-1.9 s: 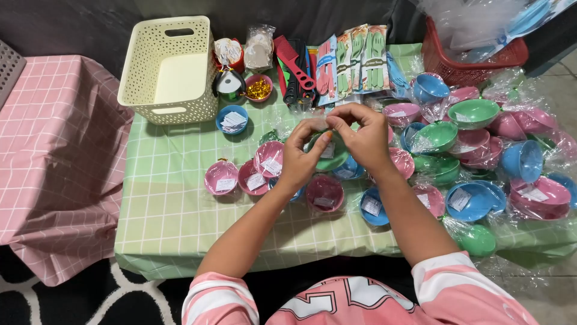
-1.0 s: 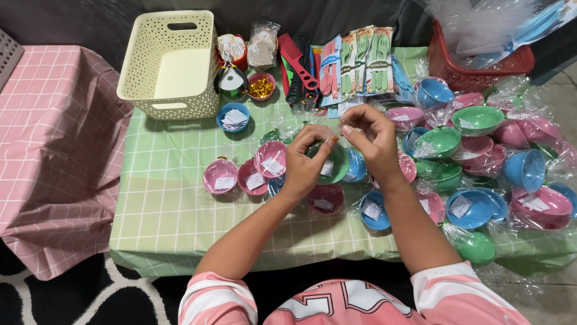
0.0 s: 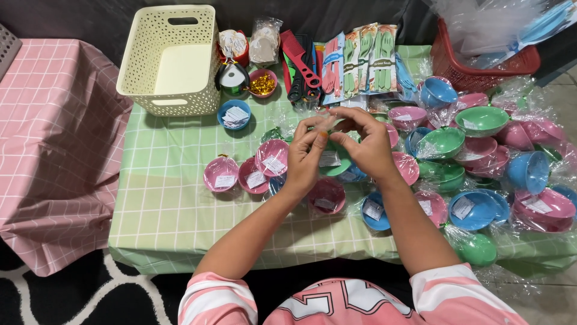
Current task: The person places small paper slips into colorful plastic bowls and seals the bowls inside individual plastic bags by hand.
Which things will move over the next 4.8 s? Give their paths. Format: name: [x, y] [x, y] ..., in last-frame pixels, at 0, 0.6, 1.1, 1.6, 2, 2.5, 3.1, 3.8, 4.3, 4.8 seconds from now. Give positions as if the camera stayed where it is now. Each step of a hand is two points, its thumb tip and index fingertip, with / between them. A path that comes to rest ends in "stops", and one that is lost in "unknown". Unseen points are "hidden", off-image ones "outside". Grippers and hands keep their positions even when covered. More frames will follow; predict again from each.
small green bagged bowl: [332, 157] [329, 155] [327, 159] [329, 156] [328, 155] [326, 160] [351, 152] [340, 166] stops
small pink bagged bowl: [388, 136] [388, 136] [388, 136] [388, 136] [388, 136] [388, 136] [380, 137] [373, 138] [378, 112] [319, 131]
left hand: [326, 131]/[334, 119] [323, 127]/[321, 121] [320, 127]/[320, 127] [324, 129]/[314, 115] [329, 130]/[322, 114] [316, 125]/[314, 133] [304, 118]/[287, 97] [353, 171]/[335, 168] [344, 152]/[343, 142] [308, 118]/[316, 110]
right hand: [326, 135]/[330, 110] [327, 131]/[330, 130] [327, 131]/[328, 134] [333, 127]/[333, 130] [330, 127]/[331, 131] [326, 133]/[327, 136] [348, 134]/[348, 125] [369, 152]/[376, 118] [356, 131]/[396, 84] [318, 160]/[339, 111]

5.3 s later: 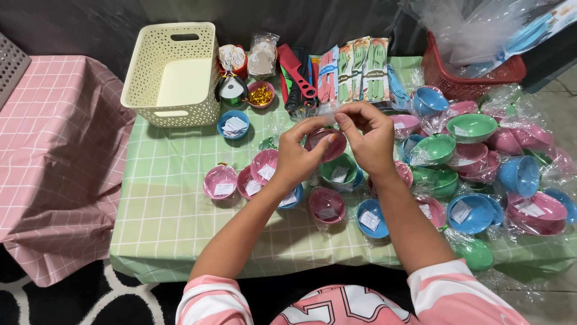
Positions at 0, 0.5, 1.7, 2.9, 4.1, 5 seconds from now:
small pink bagged bowl: [325, 144] [325, 153] [312, 161] [322, 160] [316, 151] [352, 131]
left hand: [336, 136]/[332, 122] [323, 127]/[327, 132] [297, 126]/[301, 138] [328, 138]/[323, 142] [314, 131]/[309, 129] [313, 132]/[313, 121]
right hand: [337, 114]/[337, 111] [341, 118]/[341, 120] [313, 142]/[315, 119] [335, 123]/[338, 129] [321, 143]/[319, 122] [405, 140]/[403, 129]

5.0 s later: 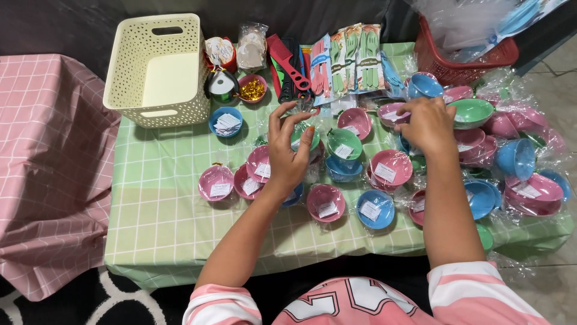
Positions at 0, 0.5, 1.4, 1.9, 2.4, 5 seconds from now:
small pink bagged bowl: [395, 115] [382, 99] [315, 151] [325, 163] [323, 163] [330, 168]
left hand: [310, 126]/[310, 115] [316, 131]/[322, 127] [314, 127]/[318, 128] [328, 142]/[332, 144] [333, 147]/[329, 149] [330, 141]/[320, 116]
right hand: [402, 129]/[399, 118] [387, 117]/[386, 112] [321, 115]/[327, 120] [314, 128]/[317, 116] [315, 121]/[318, 121] outside

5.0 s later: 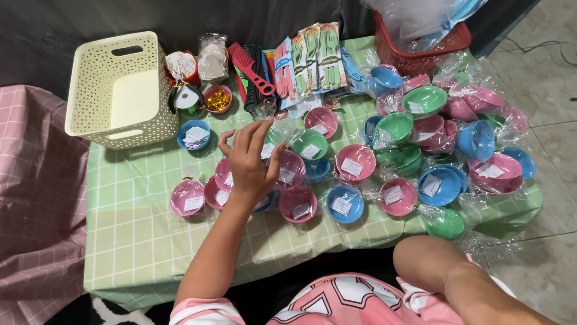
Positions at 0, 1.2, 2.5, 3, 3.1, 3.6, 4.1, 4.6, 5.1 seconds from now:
small pink bagged bowl: [355, 162] [286, 163] [279, 171] [274, 171] [274, 172] [275, 172] [274, 174] [268, 168] [267, 167]
left hand: [284, 143]/[271, 120] [278, 162]/[276, 124] [280, 152]/[277, 153] [275, 151]/[274, 154] [274, 152]/[272, 155] [279, 153]/[276, 157] [277, 154]/[275, 158] [253, 143]/[251, 142] [234, 137]/[238, 131]
right hand: [544, 310]/[541, 321] [292, 142]/[287, 138] [288, 128]/[289, 135] [267, 145]/[274, 144] [265, 145]/[272, 144] [269, 140]/[274, 144] [269, 142]/[272, 144] [262, 158]/[259, 137] [265, 152]/[261, 146]

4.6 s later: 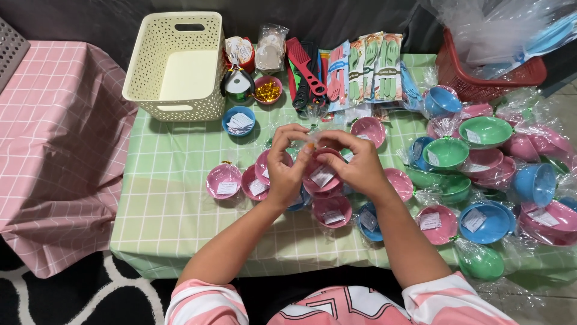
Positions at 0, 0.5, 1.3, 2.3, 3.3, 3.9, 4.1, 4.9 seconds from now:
small pink bagged bowl: [323, 170] [321, 168] [312, 157] [353, 172] [362, 174] stops
small blue bagged bowl: [421, 152] [421, 152] [421, 152] [416, 151] [334, 170] [320, 161] [319, 158] [324, 159]
small pink bagged bowl: [398, 184] [398, 184] [398, 184] [398, 184] [398, 184] [398, 184] [393, 184] [371, 151]
left hand: [312, 141]/[308, 140] [292, 131]/[296, 126] [300, 139]/[278, 104] [347, 154]/[352, 130] [343, 149]/[341, 146] [323, 138]/[310, 113] [316, 136]/[296, 102] [351, 160]/[330, 111]
right hand: [314, 157]/[315, 136] [317, 152]/[315, 145] [366, 156]/[366, 147] [436, 157]/[440, 160] [329, 136]/[335, 127] [383, 134]/[384, 126] [396, 178]/[392, 154] [377, 135]/[369, 133]

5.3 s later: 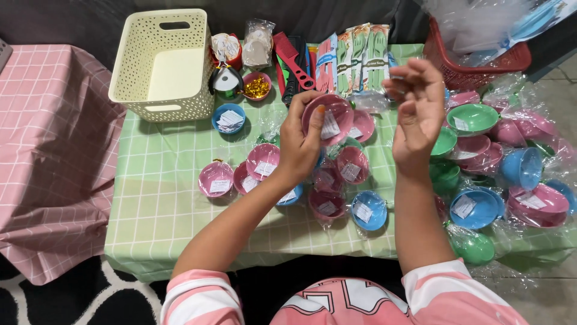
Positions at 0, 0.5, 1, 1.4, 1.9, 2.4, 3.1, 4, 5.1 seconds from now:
small pink bagged bowl: [327, 120] [333, 148] [333, 151] [331, 153] [332, 156] [335, 159] [386, 127] [372, 150] [372, 150]
green bagged bowl: [415, 167] [415, 167] [415, 167] [415, 167] [415, 167] [415, 167] hidden [418, 171] [333, 129]
left hand: [323, 111]/[325, 96] [345, 117]/[341, 104] [332, 114]/[326, 111] [323, 112]/[319, 117] [346, 130]/[337, 120] [349, 138]/[343, 136] [337, 124]/[322, 98] [332, 126]/[328, 130] [321, 119]/[332, 107]
right hand: [396, 105]/[405, 63] [339, 119]/[341, 111] [354, 106]/[343, 116] [352, 108]/[340, 119] [357, 110]/[346, 114] [351, 109]/[350, 114] [398, 125]/[423, 94] [416, 170]/[420, 167] [334, 141]/[337, 137]

